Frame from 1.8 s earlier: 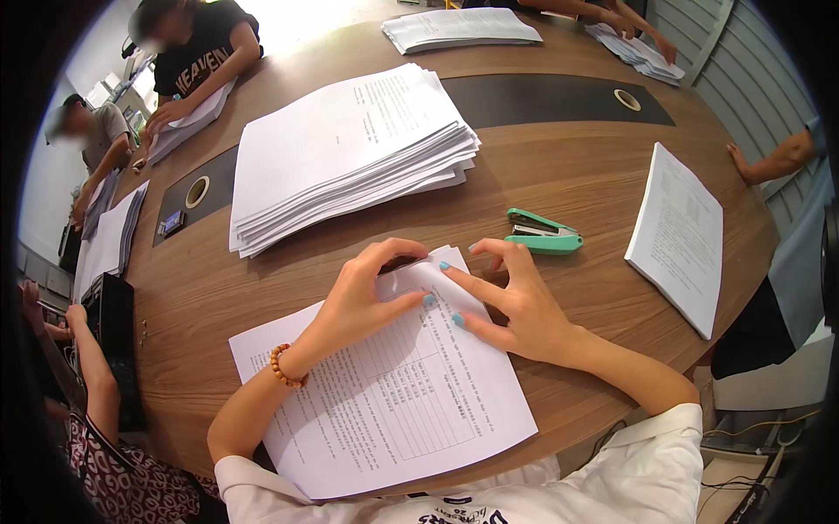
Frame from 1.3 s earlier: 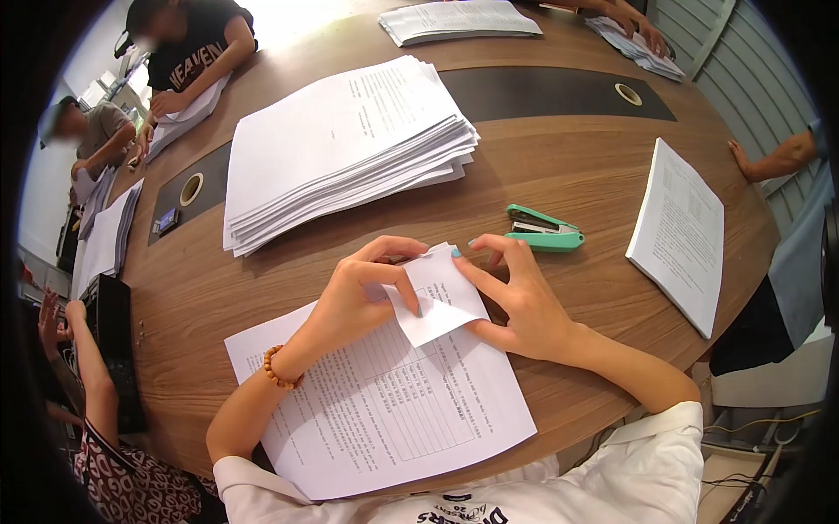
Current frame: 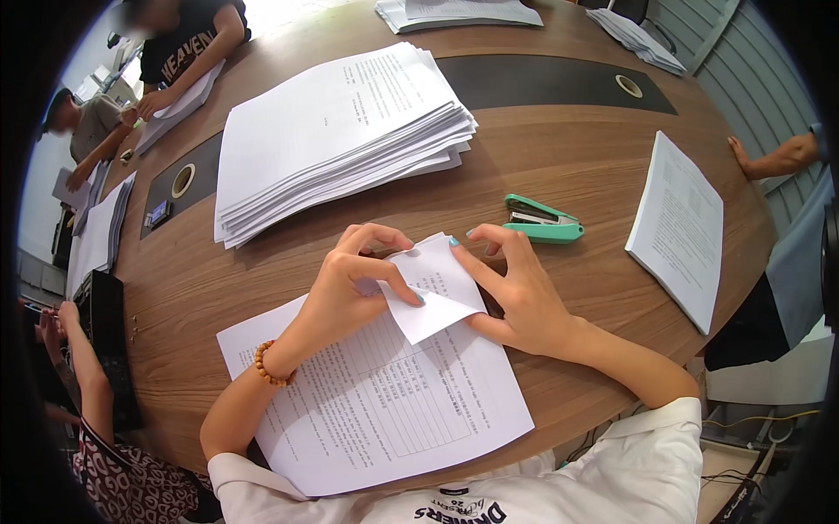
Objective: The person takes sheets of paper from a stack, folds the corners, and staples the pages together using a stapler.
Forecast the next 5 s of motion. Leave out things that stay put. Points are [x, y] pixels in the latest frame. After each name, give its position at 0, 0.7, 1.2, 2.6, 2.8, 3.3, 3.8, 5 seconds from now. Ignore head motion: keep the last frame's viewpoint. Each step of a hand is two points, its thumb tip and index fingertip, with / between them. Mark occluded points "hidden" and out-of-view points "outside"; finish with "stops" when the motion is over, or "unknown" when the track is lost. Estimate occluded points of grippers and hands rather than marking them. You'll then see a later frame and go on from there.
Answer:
left hand: [401, 304]/[418, 299] [395, 305]/[416, 306] [398, 310]/[416, 309] [392, 299]/[413, 292] [397, 301]/[422, 297] [391, 298]/[391, 292] [398, 292]/[424, 237] [407, 261]/[430, 236]
right hand: [467, 314]/[457, 253] [466, 312]/[459, 251] [470, 315]/[445, 254] [465, 306]/[459, 254] [468, 310]/[454, 261] [472, 322]/[458, 313] [475, 291]/[466, 244] [468, 274]/[456, 232]

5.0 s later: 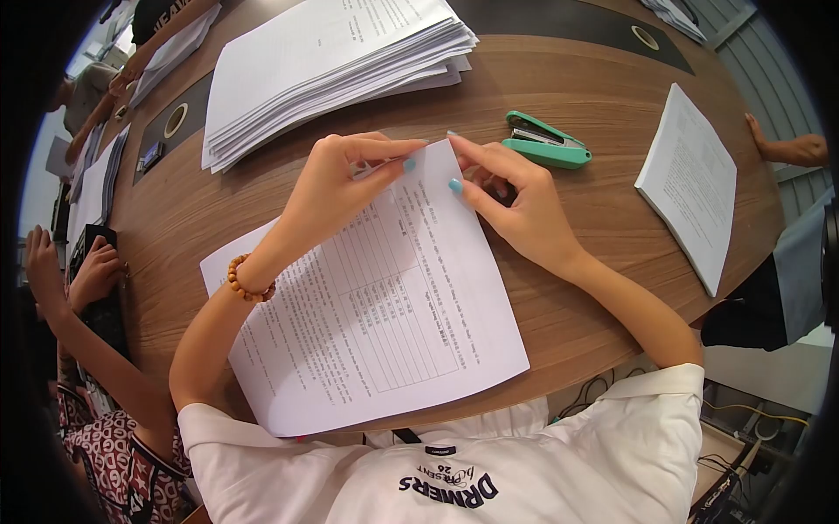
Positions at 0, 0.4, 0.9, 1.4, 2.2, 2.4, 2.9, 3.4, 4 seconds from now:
green stapler: [545, 144] [541, 147] [528, 144] [496, 154] [484, 154] [529, 114] [636, 172] [629, 195] [570, 186]
set of printed sheets: [368, 299] [364, 297] [350, 300] [342, 304] [348, 306] [347, 299] [176, 61] [313, 40] [322, 47]
left hand: [396, 173]/[422, 147] [395, 171]/[420, 146] [401, 182]/[424, 148] [406, 181]/[424, 158] [405, 181]/[421, 151] [383, 197]/[390, 158] unknown
right hand: [462, 187]/[450, 141] [513, 160]/[515, 112] [502, 177]/[486, 123] [470, 190]/[486, 155] [454, 176]/[480, 152] [493, 147]/[508, 135] [630, 156]/[613, 164] [624, 188]/[609, 187] [532, 211]/[553, 152]

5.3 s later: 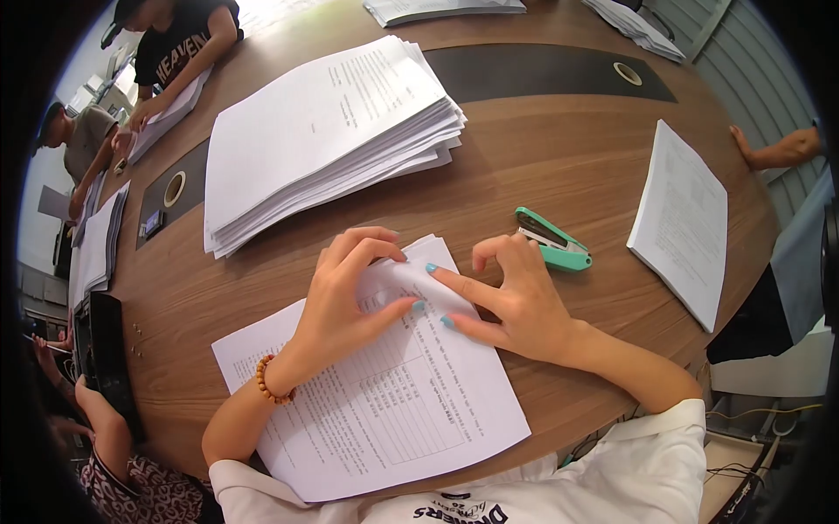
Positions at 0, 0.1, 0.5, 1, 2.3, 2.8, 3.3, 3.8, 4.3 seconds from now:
left hand: [410, 302]/[400, 260] [408, 304]/[397, 272] [394, 308]/[392, 300] [389, 313]/[406, 304] [400, 300]/[405, 263] [396, 306]/[409, 276] [391, 314]/[409, 300] [386, 313]/[407, 296] [381, 316]/[402, 308]
right hand: [459, 316]/[442, 271] [459, 317]/[441, 271] [467, 314]/[444, 265] [466, 309]/[447, 255] [461, 308]/[458, 251] [470, 303]/[444, 279] [454, 323]/[446, 257] [459, 311]/[432, 278] [461, 318]/[447, 257]

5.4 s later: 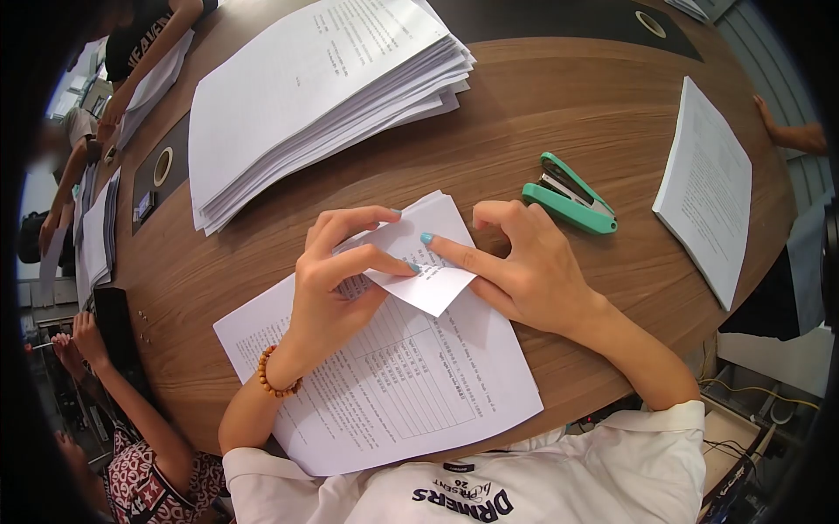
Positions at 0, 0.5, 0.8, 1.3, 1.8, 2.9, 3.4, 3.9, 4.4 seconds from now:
set of printed sheets: [384, 348] [387, 349] [389, 351] [386, 348] [387, 349] [395, 361] [394, 360] [394, 361] [388, 354]
left hand: [390, 282]/[406, 271] [393, 282]/[405, 272] [387, 280]/[397, 271] [390, 288]/[410, 275] [397, 275]/[393, 230] [399, 235]/[426, 192] [400, 239]/[423, 191] [394, 265]/[403, 267] [400, 254]/[417, 227]
right hand: [466, 280]/[445, 232] [468, 275]/[444, 237] [472, 273]/[439, 241] [464, 286]/[458, 218] [468, 271]/[456, 203] [475, 257]/[461, 201] [476, 256]/[459, 201] [480, 278]/[462, 240] [560, 212]/[574, 163]

